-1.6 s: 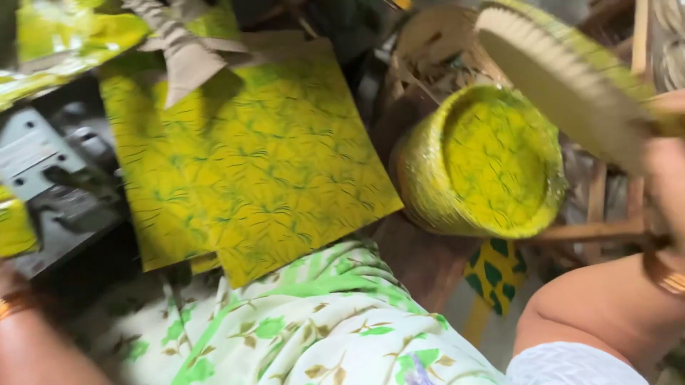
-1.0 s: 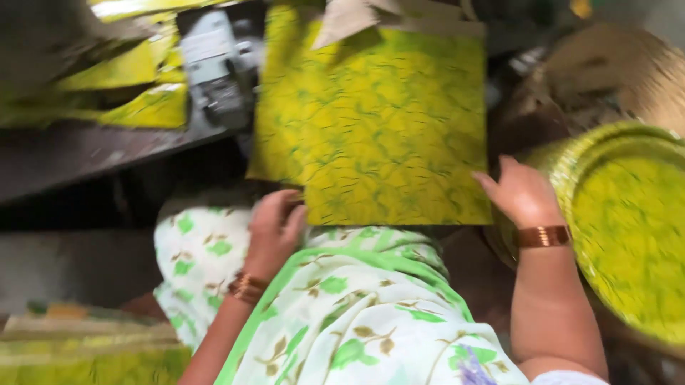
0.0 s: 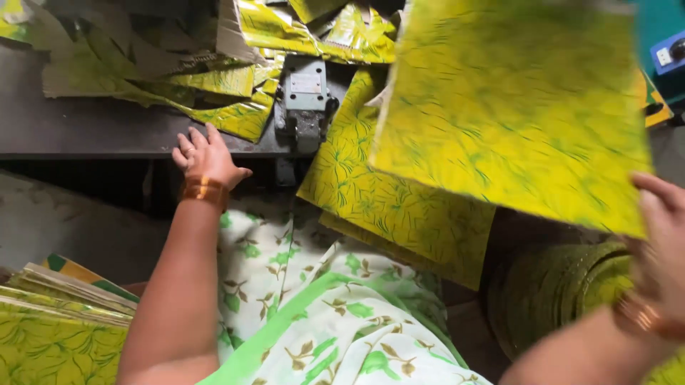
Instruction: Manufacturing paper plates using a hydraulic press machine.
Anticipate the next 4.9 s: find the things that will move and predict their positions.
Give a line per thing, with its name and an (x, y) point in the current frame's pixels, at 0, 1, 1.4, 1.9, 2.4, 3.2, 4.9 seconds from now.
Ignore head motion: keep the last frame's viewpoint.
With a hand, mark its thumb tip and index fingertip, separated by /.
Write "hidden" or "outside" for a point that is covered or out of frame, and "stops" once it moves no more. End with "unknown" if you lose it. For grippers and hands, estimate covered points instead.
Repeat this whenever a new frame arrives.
yellow-green patterned sheet: (514, 112) outside outside outside outside outside outside
black-knobbed valve lever: hidden hidden hidden hidden hidden (623, 154) (631, 138)
left hand: (253, 165)/(218, 126) (265, 166)/(214, 112) (264, 165)/(214, 110) stops
right hand: (640, 191)/(634, 176) outside/(453, 7) (441, 8)/outside (459, 7)/outside (450, 11)/outside (654, 146)/(651, 158) (676, 126)/(668, 149)

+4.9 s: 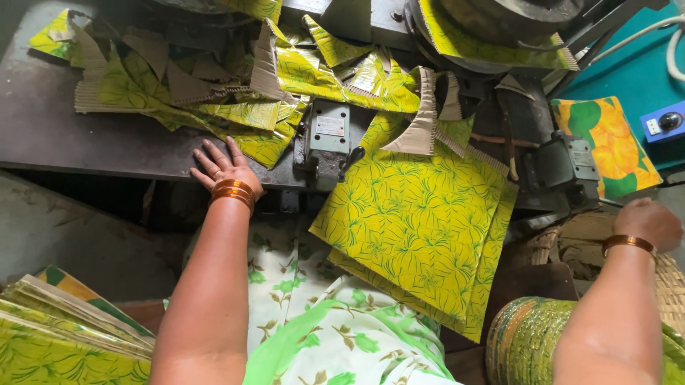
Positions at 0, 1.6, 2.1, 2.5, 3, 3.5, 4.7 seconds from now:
yellow-green paper plate: hidden hidden hidden hidden hidden outside (330, 135)
curved yellow-green paper offcut: hidden hidden outside outside (197, 76) (256, 35) (256, 35)
left hand: (256, 182)/(226, 135) (261, 169)/(224, 125) (251, 72)/(245, 72) (252, 2)/(257, 23) (132, 101)/(121, 104) outside (182, 60)/(223, 72)

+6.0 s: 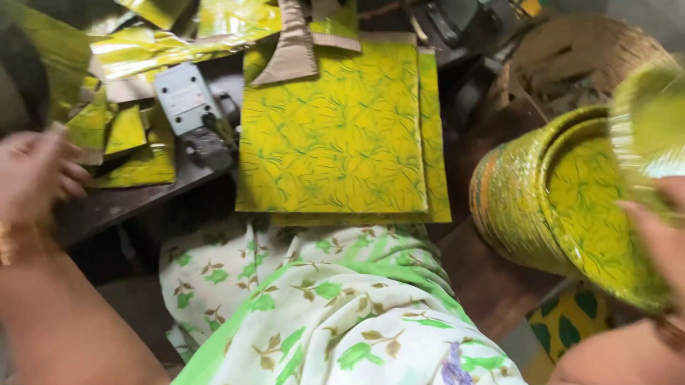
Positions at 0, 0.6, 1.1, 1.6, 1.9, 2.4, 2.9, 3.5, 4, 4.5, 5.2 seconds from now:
yellow-green paper plate: (658, 134) (605, 202) hidden hidden hidden hidden hidden hidden hidden hidden hidden
yellow-green patterned sheet: (332, 128) (334, 126) (293, 170) outside outside outside outside outside outside stops
black-knobbed valve lever: (214, 126) (214, 126) (214, 126) (214, 126) (214, 126) (214, 126) (196, 190) (194, 193) (186, 196) (179, 199) (175, 209)
left hand: (57, 131)/(61, 151) (251, 194)/(249, 190) (94, 263)/(136, 228) outside outside outside outside outside (98, 216)/(98, 222) (100, 200)/(110, 213) (87, 199)/(104, 215)
right hand: (605, 201)/(626, 193) (488, 176)/(509, 147) (476, 124)/(485, 102) (381, 92)/(385, 81) (251, 145)/(236, 117) (86, 147)/(68, 143) (130, 232)/(117, 235) (134, 228)/(122, 231) (134, 226)/(123, 230) (134, 232)/(127, 237) (133, 244)/(124, 249)

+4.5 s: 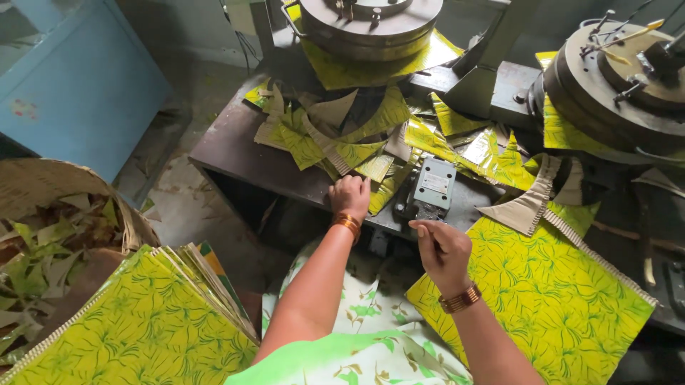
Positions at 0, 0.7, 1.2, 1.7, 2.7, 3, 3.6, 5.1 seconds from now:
yellow-green paper plate: hidden hidden hidden hidden hidden hidden (618, 135) (607, 120)
black-knobbed valve lever: (428, 225) (422, 228) (432, 231) (444, 234) stops
left hand: (370, 178)/(362, 188) (370, 173)/(361, 186) (363, 183)/(355, 191) (362, 173)/(349, 186) (358, 169)/(348, 183) (359, 171)/(350, 183) (359, 171)/(349, 185) (362, 176)/(352, 189)
right hand: (421, 225)/(416, 223) (415, 229)/(408, 227) (440, 227)/(439, 216) outside outside outside outside (553, 146)/(579, 130)

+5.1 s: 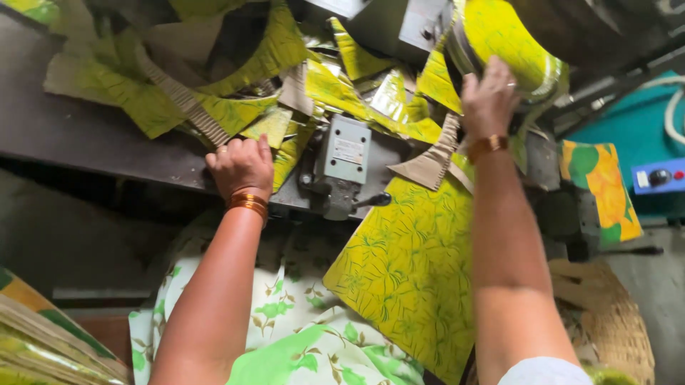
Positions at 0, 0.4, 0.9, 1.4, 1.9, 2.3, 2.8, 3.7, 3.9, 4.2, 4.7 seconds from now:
yellow-green paper plate: (512, 45) (505, 49) outside outside outside stops
wooden stick: hidden hidden hidden hidden hidden (549, 174) (504, 102) (494, 37) (478, 28) (457, 122) (503, 151)
curved yellow-green paper offcut: (439, 80) (439, 80) (439, 80) (439, 80) (439, 80) (439, 80) (439, 80) (439, 80) (439, 80) (435, 94) (450, 148)
right hand: (467, 78)/(491, 58) (481, 82)/(483, 75) (637, 344)/(641, 330) (587, 377)/(628, 375) (517, 189)/(520, 180) (564, 209)/(566, 205) (583, 147)/(577, 140) (535, 59)/(533, 64) (520, 62)/(519, 65) (494, 143)/(498, 151) (577, 235)/(571, 222)

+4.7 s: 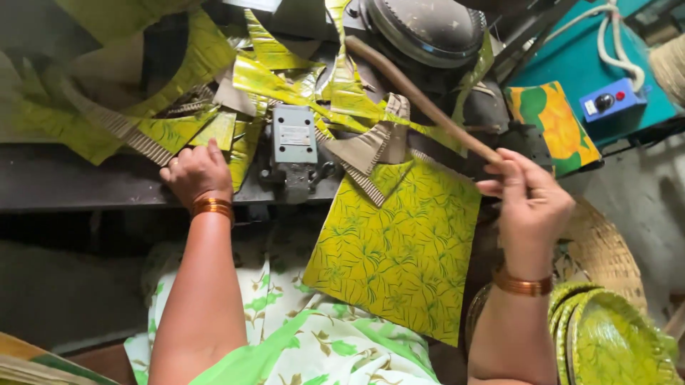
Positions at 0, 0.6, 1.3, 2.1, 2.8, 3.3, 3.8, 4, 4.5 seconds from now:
yellow-green patterned sheet: (396, 246) (396, 246) (396, 246) (398, 252) (523, 270) (477, 177) (314, 106) (364, 120) (475, 64)
wooden stick: (426, 104) (500, 131) (503, 117) (461, 140) hidden hidden hidden hidden hidden
curved yellow-green paper offcut: (401, 120) (420, 107) (414, 128) stops
left hand: (213, 140)/(206, 156) (217, 135)/(210, 154) (209, 135)/(203, 153) (203, 151)/(197, 167) (207, 173)/(206, 192) (325, 217)/(332, 193) (279, 198)/(280, 183) (310, 208)/(317, 199) (258, 208)/(195, 145)
right hand: (503, 163)/(497, 154) (558, 185)/(551, 179) (535, 107)/(533, 111) (476, 185)/(490, 176) (600, 259)/(610, 257) (578, 178)/(584, 188) (453, 221)/(446, 189) (469, 214)/(452, 198) (487, 127)/(482, 116)

